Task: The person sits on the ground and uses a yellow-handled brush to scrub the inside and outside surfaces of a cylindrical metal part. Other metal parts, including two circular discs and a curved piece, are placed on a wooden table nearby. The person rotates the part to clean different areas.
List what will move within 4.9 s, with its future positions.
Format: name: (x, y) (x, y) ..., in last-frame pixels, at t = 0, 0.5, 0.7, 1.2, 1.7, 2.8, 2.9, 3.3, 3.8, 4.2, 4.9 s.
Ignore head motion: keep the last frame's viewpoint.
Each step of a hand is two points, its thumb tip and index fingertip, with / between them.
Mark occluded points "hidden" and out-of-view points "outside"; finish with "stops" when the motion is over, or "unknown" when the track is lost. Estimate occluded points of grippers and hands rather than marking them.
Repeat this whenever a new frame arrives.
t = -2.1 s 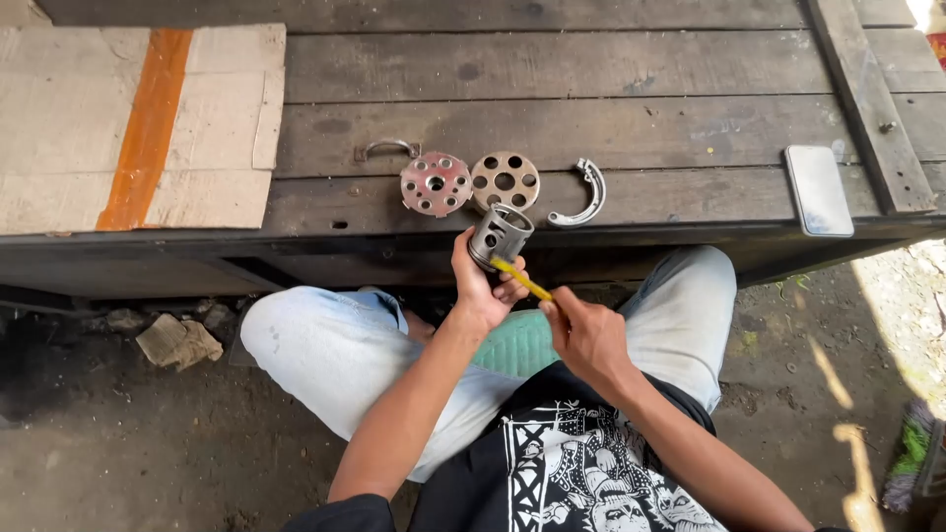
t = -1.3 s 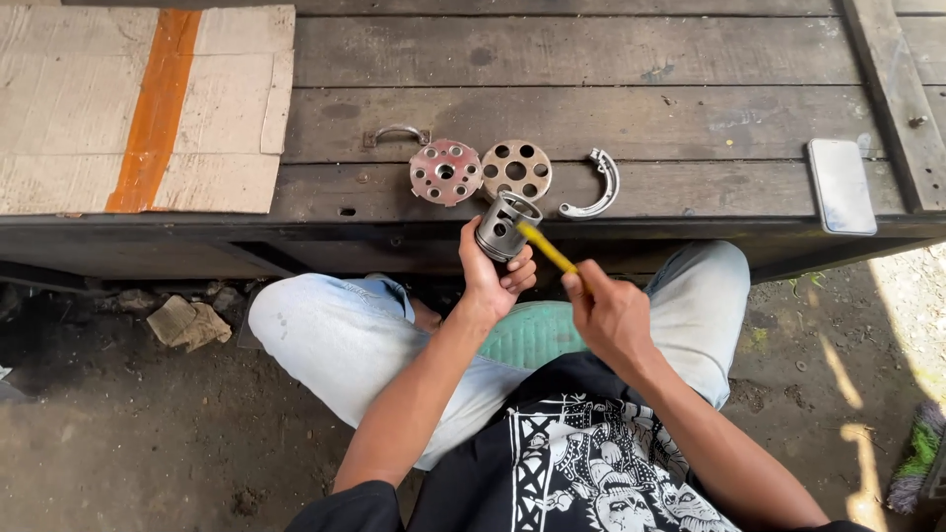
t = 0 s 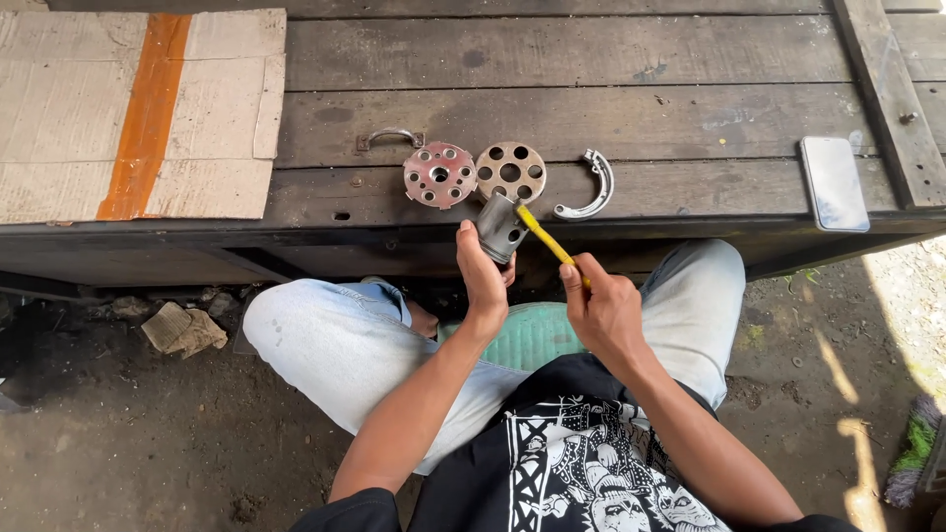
gray cylindrical metal piston: (501, 229) (506, 221) (508, 219) (510, 225) (514, 223) (509, 219) (513, 220) (524, 224) (517, 225) stops
yellow-handled brush: (550, 242) (559, 236) (565, 234) (553, 241) (537, 267) (540, 275) (535, 276) (541, 271) (543, 266) (563, 247) (563, 249)
left hand: (466, 218)/(493, 237) (488, 224)/(489, 221) (494, 227)/(489, 219) (483, 225)/(495, 232) (477, 221)/(493, 235) (470, 202)/(509, 217) (471, 204)/(524, 244) (501, 206)/(521, 231) (487, 210)/(495, 239) (483, 212)/(497, 240) (487, 214)/(504, 241)
right hand: (569, 265)/(569, 283) (577, 266)/(575, 287) (581, 265)/(578, 285) (567, 267)/(572, 290) (549, 291)/(563, 308) (555, 294)/(560, 308) (551, 294)/(558, 310) (554, 293)/(564, 306) (556, 289)/(571, 307) (578, 272)/(581, 291) (577, 279)/(585, 293)

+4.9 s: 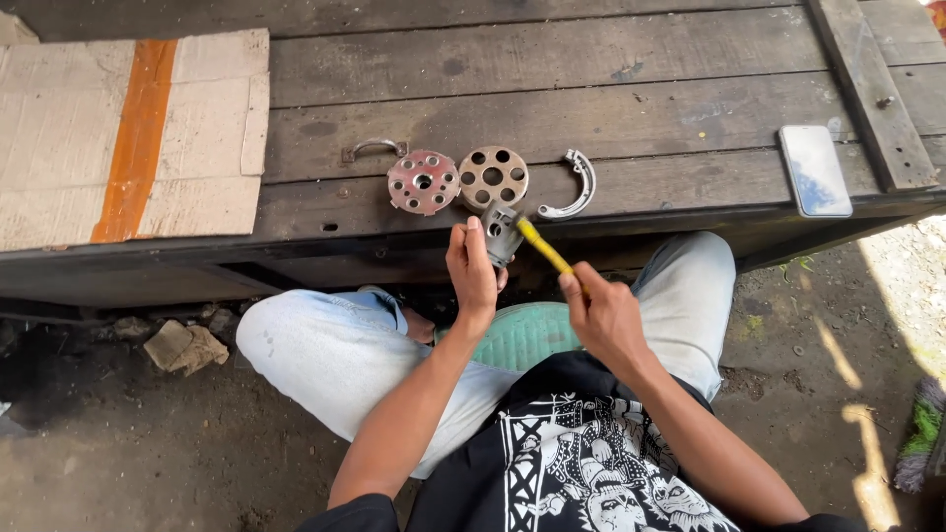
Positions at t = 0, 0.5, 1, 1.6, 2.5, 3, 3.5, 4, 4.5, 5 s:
yellow-handled brush: (548, 251) (546, 251) (550, 247) (515, 273) (527, 274) (524, 280) (527, 275) (530, 271) (539, 260) (539, 262)
right hand: (564, 280)/(572, 294) (565, 278)/(572, 293) (570, 273)/(577, 290) (538, 294)/(554, 315) (549, 294)/(563, 311) (548, 298)/(560, 316) (547, 297)/(565, 317) (544, 295)/(562, 312) (551, 288)/(566, 301) (557, 288)/(564, 303)

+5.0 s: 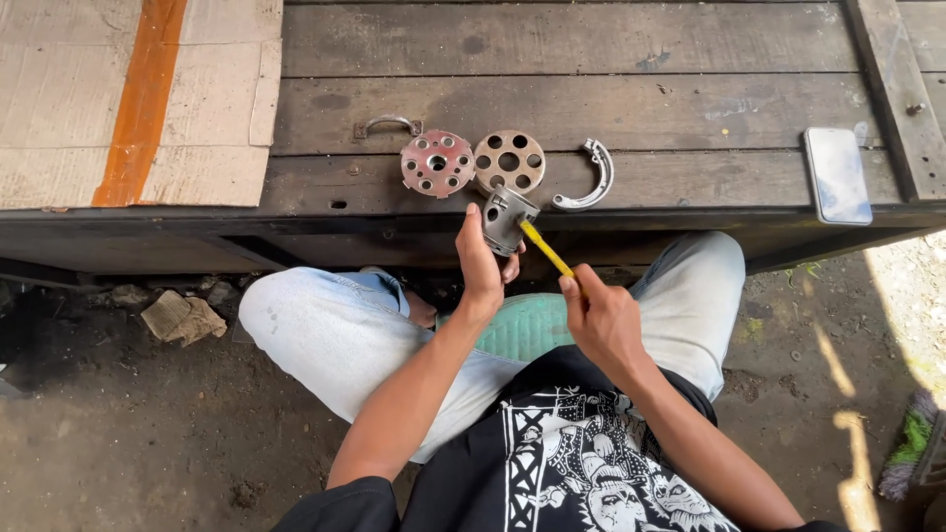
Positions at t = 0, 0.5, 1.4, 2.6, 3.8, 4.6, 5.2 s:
gray cylindrical metal piston: (507, 220) (541, 215) (504, 219) (495, 216) (515, 217) stops
yellow-handled brush: (550, 253) (565, 244) (534, 266) (520, 253) (551, 240) stops
left hand: (472, 201)/(512, 233) (525, 205)/(544, 231) (467, 209)/(495, 242) (447, 204)/(472, 246) (494, 206)/(503, 223) (490, 208)/(505, 226) (487, 206)/(503, 223)
right hand: (567, 280)/(573, 295) (582, 266)/(579, 282) (551, 293)/(566, 305) (543, 273)/(553, 302) (567, 267)/(580, 287) (555, 277)/(569, 295) (570, 273)/(572, 291)

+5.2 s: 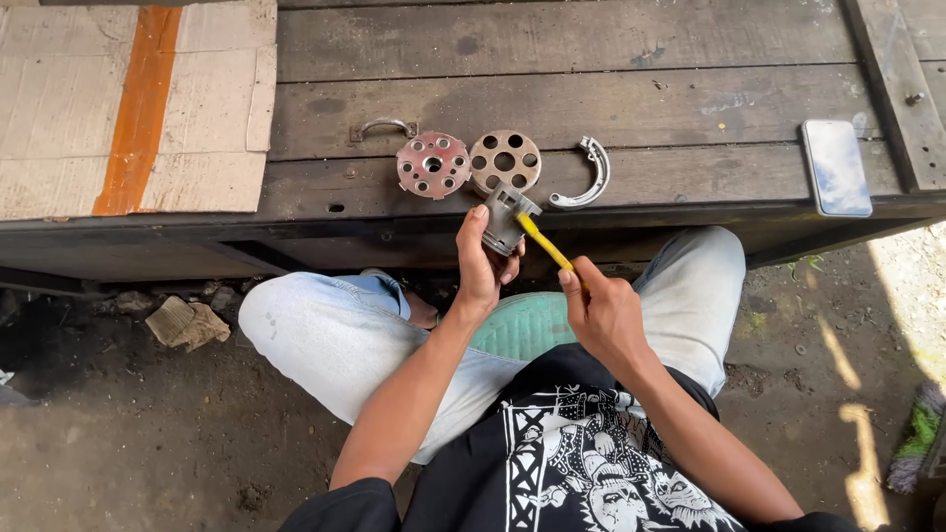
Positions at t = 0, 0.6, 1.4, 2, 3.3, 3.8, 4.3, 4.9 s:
right hand: (567, 272)/(570, 290) (552, 283)/(568, 301) (566, 268)/(577, 282) (550, 283)/(568, 298) (574, 264)/(575, 284) (562, 279)/(570, 296) (571, 273)/(574, 287) (574, 267)/(581, 281)

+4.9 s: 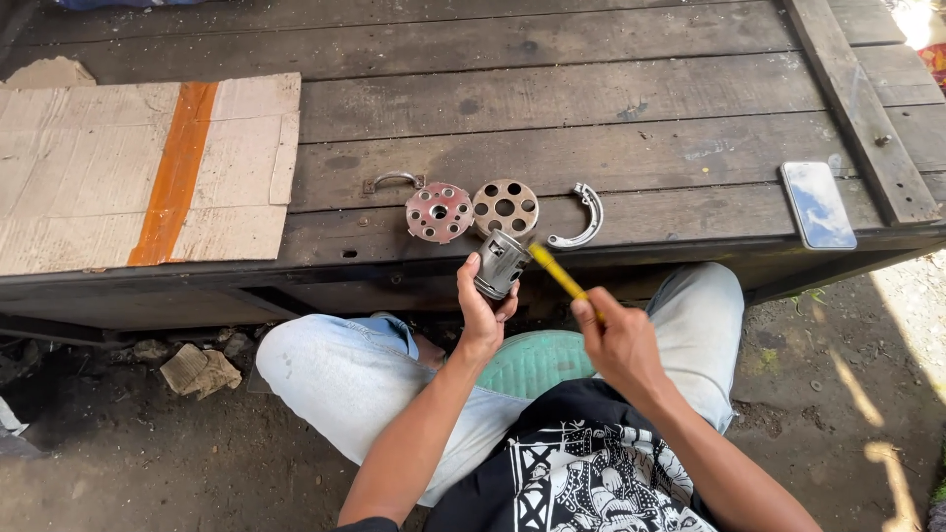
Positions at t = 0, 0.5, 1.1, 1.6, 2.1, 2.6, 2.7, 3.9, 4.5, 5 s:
yellow-handled brush: (562, 276) (541, 299) (533, 305) (530, 301) (586, 261) (563, 278) (574, 276) (552, 285) (553, 286) (565, 280)
left hand: (474, 255)/(513, 276) (480, 256)/(499, 267) (484, 254)/(497, 268) (478, 251)/(492, 265) (479, 255)/(490, 268) (487, 256)/(502, 270) (483, 256)/(498, 268) (486, 256)/(499, 271) (489, 257)/(498, 266) (516, 265)/(507, 245)
right hand: (573, 305)/(581, 319) (556, 323)/(572, 338) (556, 325)/(568, 341) (553, 321)/(566, 338) (596, 290)/(600, 303) (578, 305)/(580, 324) (585, 302)/(582, 321) (569, 311)/(575, 328) (565, 313)/(575, 326) (578, 309)/(586, 328)

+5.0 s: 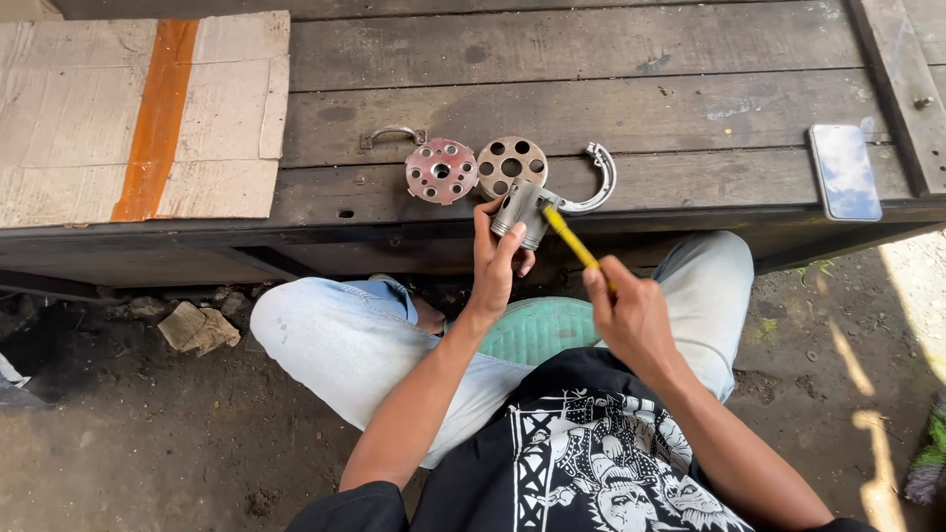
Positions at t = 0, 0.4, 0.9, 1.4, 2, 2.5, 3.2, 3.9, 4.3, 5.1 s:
gray cylindrical metal piston: (522, 214) (545, 214) (542, 210) (544, 210) (543, 203) (548, 202) (552, 204) stops
yellow-handled brush: (573, 242) (592, 239) (599, 229) (593, 235) (576, 247) (599, 227) (602, 223) (599, 223) (590, 233) (597, 226)
left hand: (522, 226)/(513, 204) (557, 241)/(526, 195) (552, 235)/(522, 186) (554, 238)/(525, 187) (551, 235)/(516, 186) (545, 232)/(528, 189) (542, 237)/(535, 192) stops
right hand: (587, 273)/(594, 292) (600, 269)/(603, 291) (608, 259)/(615, 279) (602, 264)/(613, 282) (589, 273)/(595, 297) (616, 256)/(610, 280) (621, 252)/(614, 274) (614, 259)/(616, 285) (600, 266)/(611, 287) (603, 263)/(616, 284)

